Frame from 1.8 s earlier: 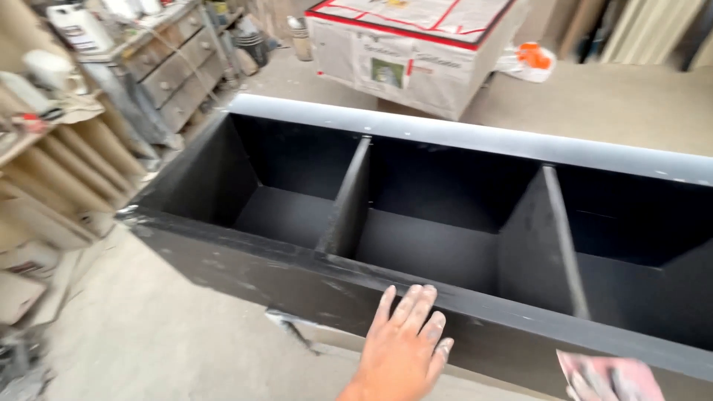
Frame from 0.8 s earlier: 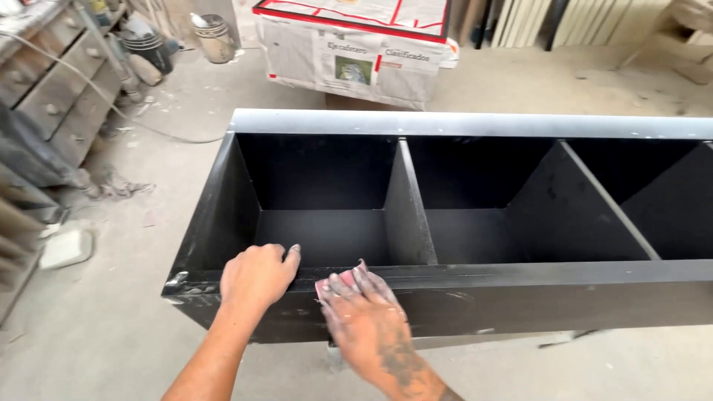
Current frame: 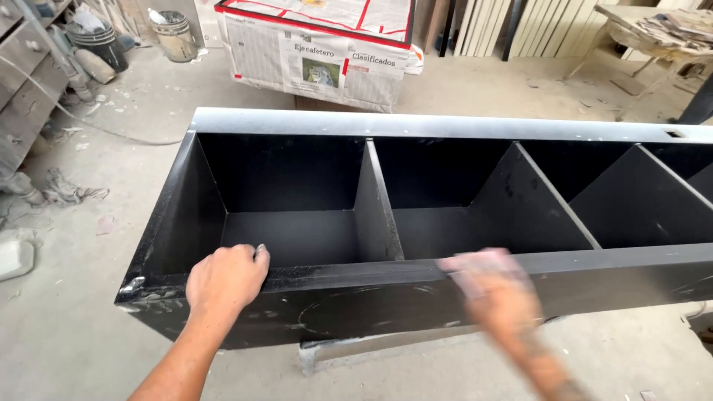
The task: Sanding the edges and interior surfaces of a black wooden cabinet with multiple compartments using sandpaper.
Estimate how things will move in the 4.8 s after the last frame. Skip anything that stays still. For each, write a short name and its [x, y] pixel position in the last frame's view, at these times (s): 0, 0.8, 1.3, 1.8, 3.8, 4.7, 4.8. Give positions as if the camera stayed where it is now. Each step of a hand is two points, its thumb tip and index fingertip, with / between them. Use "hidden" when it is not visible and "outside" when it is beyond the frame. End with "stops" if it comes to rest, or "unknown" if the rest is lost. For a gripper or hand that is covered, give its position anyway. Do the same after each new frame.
pink sandpaper piece: [481, 268] [393, 272] [431, 271] [539, 259] [510, 267] [329, 282] [455, 271]
right hand: [456, 278]/[440, 263] [383, 278]/[369, 266] [421, 268]/[401, 262] [532, 264]/[513, 249] [488, 276]/[474, 264] [318, 303]/[313, 284] [440, 279]/[416, 268]

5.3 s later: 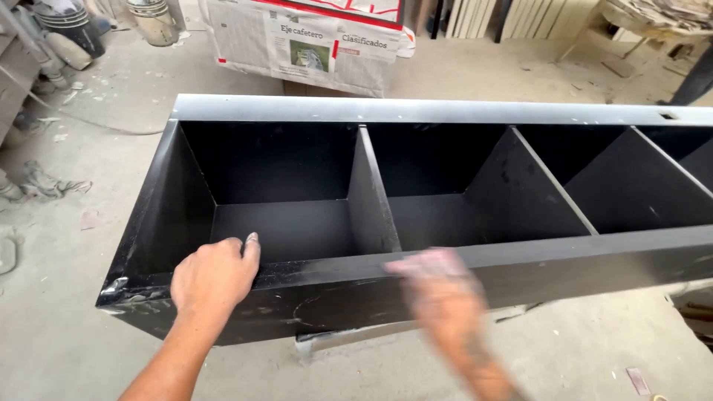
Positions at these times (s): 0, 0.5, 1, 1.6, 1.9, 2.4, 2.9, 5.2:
pink sandpaper piece: [427, 266] [405, 264] [396, 264] [467, 264] [312, 279] [309, 281] [338, 263] [505, 365]
left hand: [249, 235]/[238, 274] [250, 236]/[237, 277] [254, 238]/[241, 274] [248, 237]/[239, 272] [249, 240]/[240, 273] [252, 239]/[241, 276] [252, 240]/[242, 269] [521, 343]/[520, 341]
right hand: [417, 278]/[389, 268] [402, 268]/[389, 264] [391, 285]/[365, 270] [451, 276]/[434, 261] [317, 290]/[305, 280] [313, 291]/[306, 281] [335, 277]/[309, 274] [498, 346]/[478, 349]

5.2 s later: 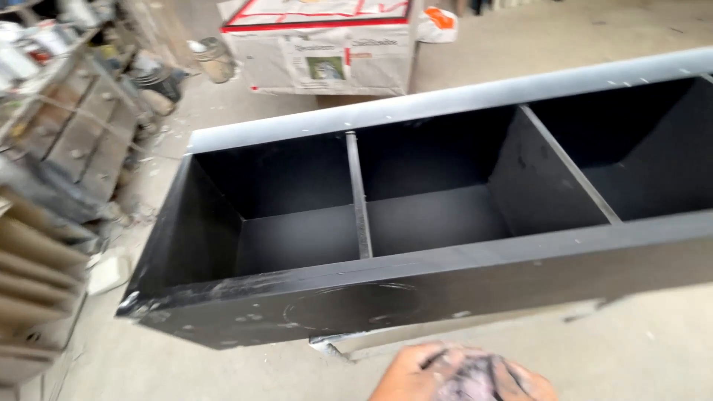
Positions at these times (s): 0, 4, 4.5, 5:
pink sandpaper piece: [477, 379] [313, 276] [511, 238] [551, 244]
left hand: [469, 357]/[480, 354] [337, 276]/[348, 257] [539, 260]/[540, 256] [586, 265]/[584, 270]

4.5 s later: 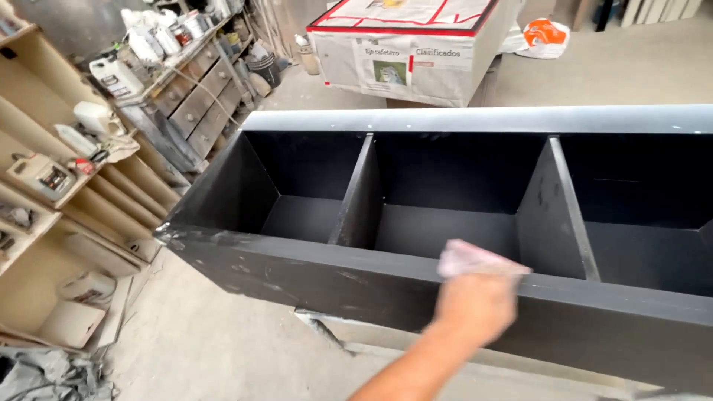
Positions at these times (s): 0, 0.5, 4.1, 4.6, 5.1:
pink sandpaper piece: [481, 263] [520, 280] [236, 252] [265, 254] [305, 262]
left hand: [501, 293]/[508, 291] [550, 313]/[548, 318] [254, 256]/[258, 262] [283, 263]/[289, 263] [322, 281]/[326, 285]

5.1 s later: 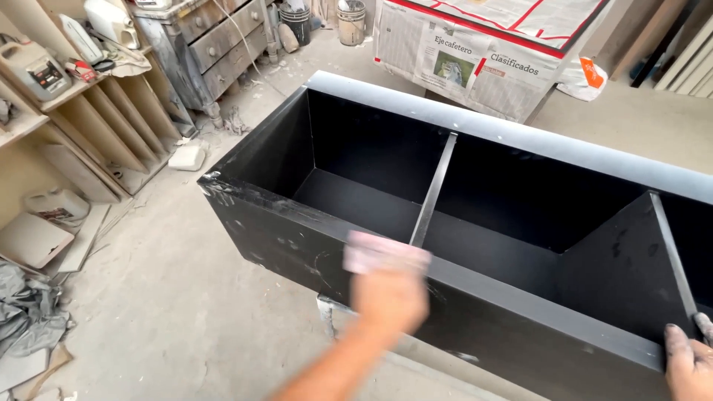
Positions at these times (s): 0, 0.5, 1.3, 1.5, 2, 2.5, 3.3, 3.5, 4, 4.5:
pink sandpaper piece: [385, 256] [350, 236] [540, 313] [386, 242] [426, 344] outside [698, 368] [510, 300] [507, 296] [459, 276]
left hand: [403, 281]/[404, 286] [374, 252]/[375, 257] [560, 342]/[552, 337] [408, 260]/[424, 249] [417, 310]/[417, 304] [565, 358]/[574, 334] [317, 202]/[308, 206] [320, 200]/[295, 214] [319, 195]/[303, 221] [311, 196]/[307, 221]

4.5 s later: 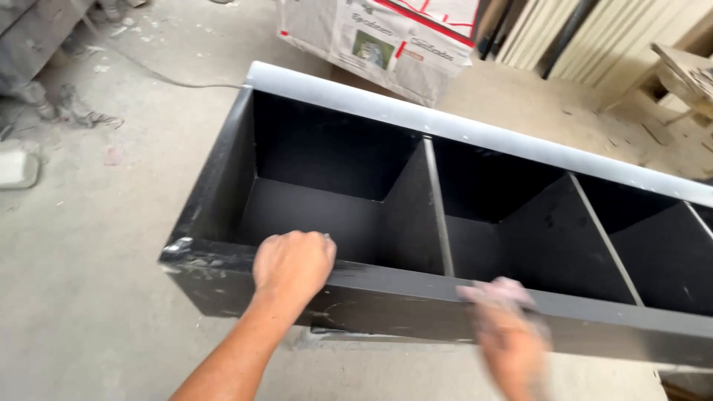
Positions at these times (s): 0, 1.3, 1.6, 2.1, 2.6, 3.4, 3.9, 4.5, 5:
pink sandpaper piece: [496, 295] [380, 274] [438, 282] [410, 275] [464, 291] [393, 278] [391, 300] [246, 266] [203, 253]
left hand: [317, 241]/[313, 270] [314, 252]/[315, 269] [319, 244]/[317, 269] [316, 239]/[309, 268] [317, 237]/[304, 266] [327, 256]/[321, 264] [286, 271]/[259, 276] [253, 207]/[227, 206] [249, 198]/[242, 206]
right hand: [478, 314]/[461, 288] [347, 295]/[336, 278] [418, 289]/[412, 272] [398, 291]/[391, 274] [468, 293]/[451, 283] [360, 304]/[358, 275] [373, 331]/[377, 302] [234, 275]/[233, 255] [200, 265]/[187, 243]

